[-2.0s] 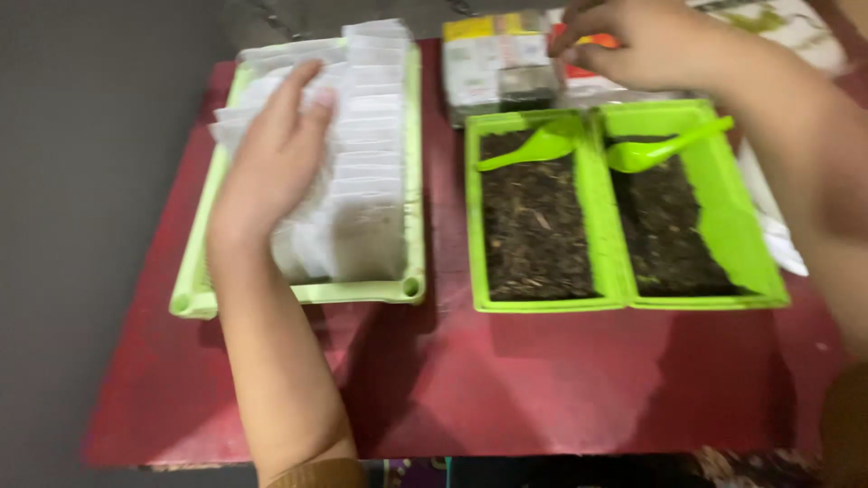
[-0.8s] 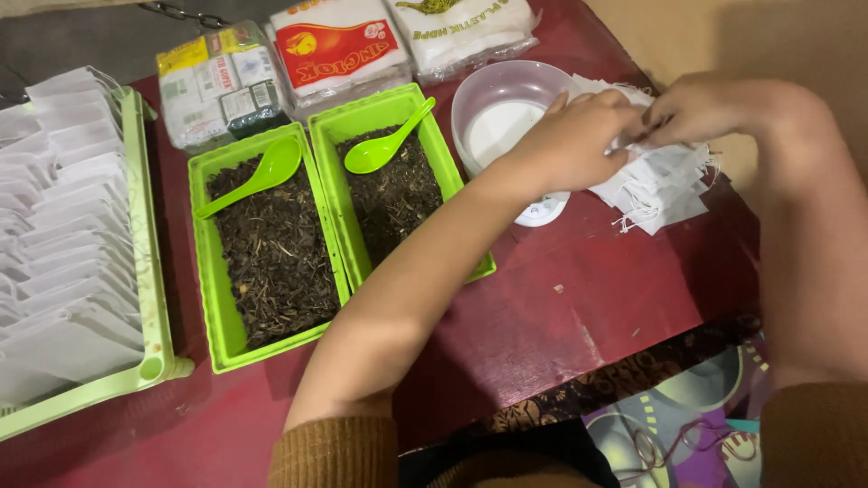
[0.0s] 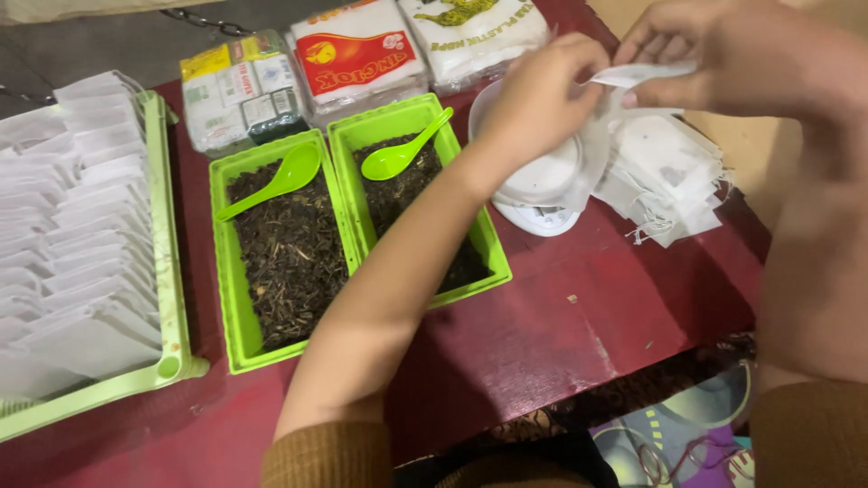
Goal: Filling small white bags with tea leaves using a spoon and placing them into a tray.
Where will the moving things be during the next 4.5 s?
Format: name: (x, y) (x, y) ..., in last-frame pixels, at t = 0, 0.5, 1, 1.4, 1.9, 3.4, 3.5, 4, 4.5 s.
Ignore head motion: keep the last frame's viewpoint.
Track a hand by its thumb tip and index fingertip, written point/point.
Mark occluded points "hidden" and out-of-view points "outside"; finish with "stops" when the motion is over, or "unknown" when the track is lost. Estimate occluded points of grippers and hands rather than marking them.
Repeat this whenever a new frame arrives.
small white tea bag: (632, 81) (392, 154) (260, 168) (257, 194) (293, 197) (312, 197) (307, 186) (320, 200) (323, 188)
left hand: (595, 87)/(607, 82) (363, 129)/(367, 94) (229, 158)/(206, 154) (222, 178)/(238, 159) (268, 203)/(268, 198) (270, 198)/(275, 196) (269, 183)/(272, 195) (303, 208)/(294, 208) (297, 197)/(297, 192)
right hand: (630, 103)/(625, 65) (396, 124)/(409, 120) (313, 155)/(279, 124) (303, 189)/(297, 177) (320, 183)/(319, 177) (337, 194)/(350, 178) (344, 187)/(346, 177) (334, 202)/(341, 177) (356, 189)/(357, 167)

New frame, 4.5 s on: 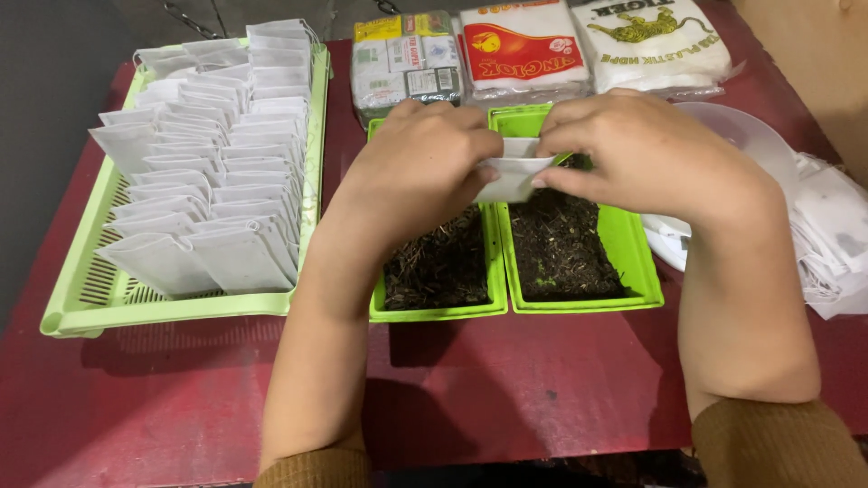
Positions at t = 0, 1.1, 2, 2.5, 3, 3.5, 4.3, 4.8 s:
small white tea bag: (513, 171) (511, 193) (510, 209) (517, 153) (518, 148) (513, 160) (510, 189) (512, 127)
left hand: (488, 174)/(486, 169) (496, 177)/(495, 173) (514, 201)/(475, 185) (453, 174)/(511, 60) (472, 177)/(514, 101) (470, 169)/(512, 73) (503, 190)/(530, 155) (527, 189)/(509, 29)
right hand: (547, 179)/(546, 159) (527, 200)/(525, 195) (539, 195)/(539, 193) (553, 165)/(551, 158) (555, 169)/(552, 164) (553, 174)/(556, 172) (543, 199)/(544, 185) (535, 152)/(530, 151)

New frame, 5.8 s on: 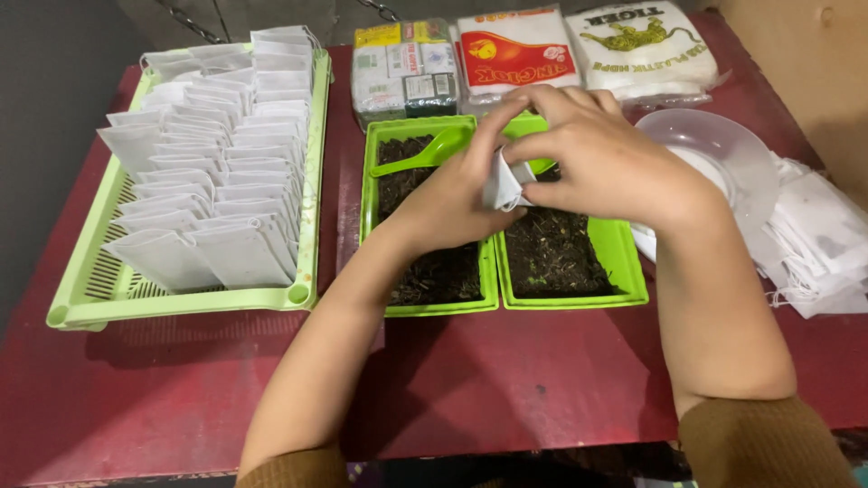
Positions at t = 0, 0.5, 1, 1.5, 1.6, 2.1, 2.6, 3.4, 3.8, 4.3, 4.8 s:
green plastic spoon: (541, 165) (548, 156) (569, 154) (571, 221) (573, 233) (593, 245) (589, 242) (580, 229) (587, 188) (601, 127) (579, 117)
left hand: (513, 214)/(525, 100) (516, 205)/(514, 115) (527, 207)/(530, 128) (527, 216)/(532, 146) (528, 215)/(532, 146) (530, 217)/(535, 149) (529, 216)/(534, 151) (526, 214)/(530, 148) (519, 200)/(519, 132) (520, 195)/(517, 132) (524, 201)/(517, 125)
right hand: (528, 197)/(507, 176) (575, 126)/(573, 111) (582, 130)/(594, 121) (577, 198)/(563, 194) (587, 202)/(562, 205) (609, 231)/(591, 236) (588, 213)/(586, 220) (586, 172)/(588, 202) (615, 114)/(605, 143) (682, 45)/(658, 83) (660, 46)/(632, 83)

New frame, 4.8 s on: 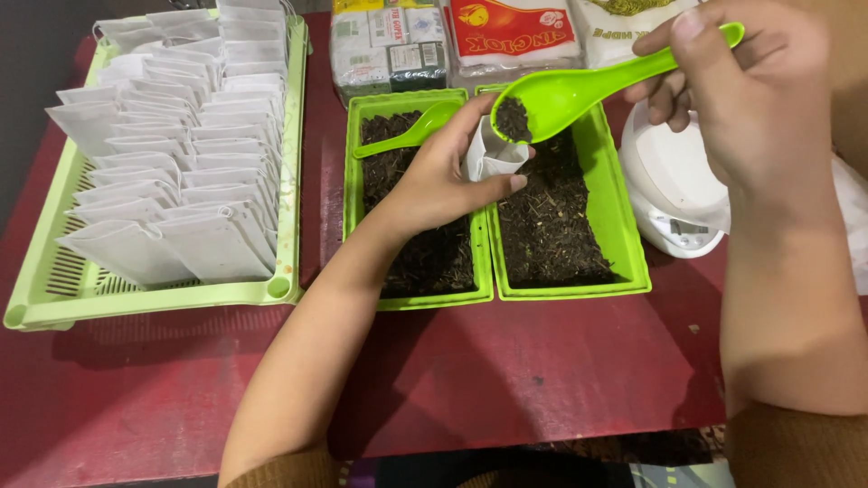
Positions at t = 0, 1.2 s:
small white tea bag: (495, 153) (478, 144)
green plastic spoon: (583, 89) (564, 232)
left hand: (521, 184)/(513, 99) (514, 167)/(503, 91)
right hand: (680, 4)/(644, 48) (581, 202)/(563, 209)

